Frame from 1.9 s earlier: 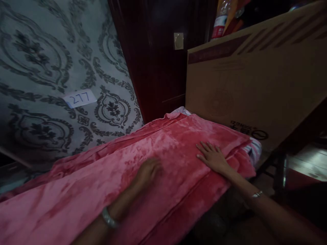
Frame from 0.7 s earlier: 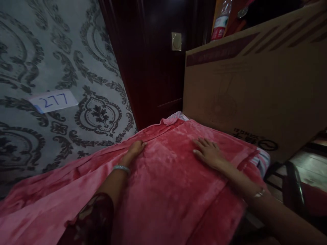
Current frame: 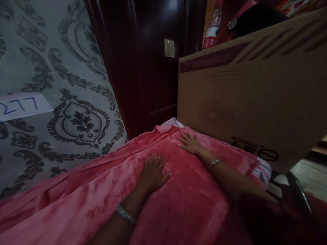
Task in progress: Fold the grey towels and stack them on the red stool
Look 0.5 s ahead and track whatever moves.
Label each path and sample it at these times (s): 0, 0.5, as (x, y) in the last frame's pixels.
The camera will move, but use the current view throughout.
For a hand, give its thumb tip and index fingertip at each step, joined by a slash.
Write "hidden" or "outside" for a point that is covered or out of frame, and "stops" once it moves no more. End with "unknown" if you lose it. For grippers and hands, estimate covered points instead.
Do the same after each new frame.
left hand: (171, 173)/(167, 157) (161, 167)/(157, 156)
right hand: (178, 144)/(178, 137) (181, 137)/(181, 133)

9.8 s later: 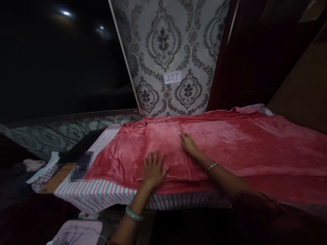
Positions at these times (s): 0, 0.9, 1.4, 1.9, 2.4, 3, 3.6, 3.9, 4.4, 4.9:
pink fleece blanket: (204, 150) (193, 147) (193, 147) (193, 147) (193, 147) (193, 147) (193, 147) (193, 147) (194, 151) (186, 148)
left hand: (167, 169)/(163, 156) (164, 141)/(159, 135) (168, 134)/(167, 131) (157, 135)/(155, 130) (157, 134)/(156, 131) (163, 151)/(161, 144) (161, 157)/(162, 148) (163, 167)/(162, 156) (144, 162)/(141, 156) (148, 169)/(144, 159)
right hand: (181, 142)/(179, 135) (167, 137)/(169, 131) (169, 138)/(169, 131) (156, 132)/(155, 128) (172, 133)/(177, 127) (161, 153)/(160, 144) (164, 163)/(164, 151) (176, 173)/(178, 159) (176, 150)/(168, 141) (150, 139)/(142, 140)

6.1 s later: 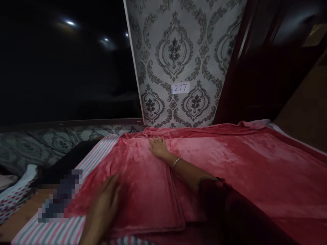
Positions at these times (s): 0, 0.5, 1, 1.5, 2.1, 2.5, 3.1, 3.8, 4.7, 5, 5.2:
pink fleece blanket: (194, 174) (192, 170) (190, 163) (191, 160) (187, 157) (189, 160) (187, 166) (172, 171) (172, 172) (175, 172) (175, 169)
left hand: (120, 188)/(122, 177) (146, 150)/(142, 146) unknown
right hand: (149, 146)/(148, 139) (163, 146)/(159, 140) (162, 167)/(157, 158) outside outside outside outside (250, 199)/(240, 189) (211, 195)/(205, 192) (209, 197)/(204, 194) (222, 205)/(213, 193)

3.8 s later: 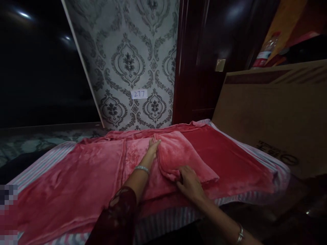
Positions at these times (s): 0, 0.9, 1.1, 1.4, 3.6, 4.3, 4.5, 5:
pink fleece blanket: (128, 170) (128, 171) (128, 170) (128, 167) (130, 167) (138, 160) (138, 156) (133, 164)
left hand: (161, 141)/(155, 137) (150, 142)/(148, 134) unknown
right hand: (180, 179)/(175, 173) (151, 182)/(149, 181) (150, 184)/(148, 183) (155, 187)/(151, 180) (205, 183)/(197, 166) (206, 182)/(200, 162) (206, 183)/(197, 167) (212, 164)/(203, 150)

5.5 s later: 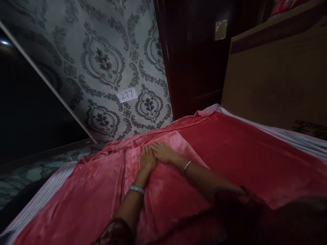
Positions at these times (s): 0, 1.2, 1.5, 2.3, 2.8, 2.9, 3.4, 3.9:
left hand: (153, 153)/(151, 146) (168, 173)/(166, 162) (177, 187)/(168, 169) (175, 219)/(169, 189) (148, 152)/(149, 145) (150, 153)/(149, 146) (151, 152)/(148, 146) (162, 173)/(155, 161)
right hand: (155, 151)/(151, 147) (170, 175)/(166, 163) (197, 167)/(196, 155) (203, 185)/(197, 174) (151, 151)/(147, 145) (151, 152)/(148, 147) (178, 138)/(182, 133) (171, 166)/(169, 155)

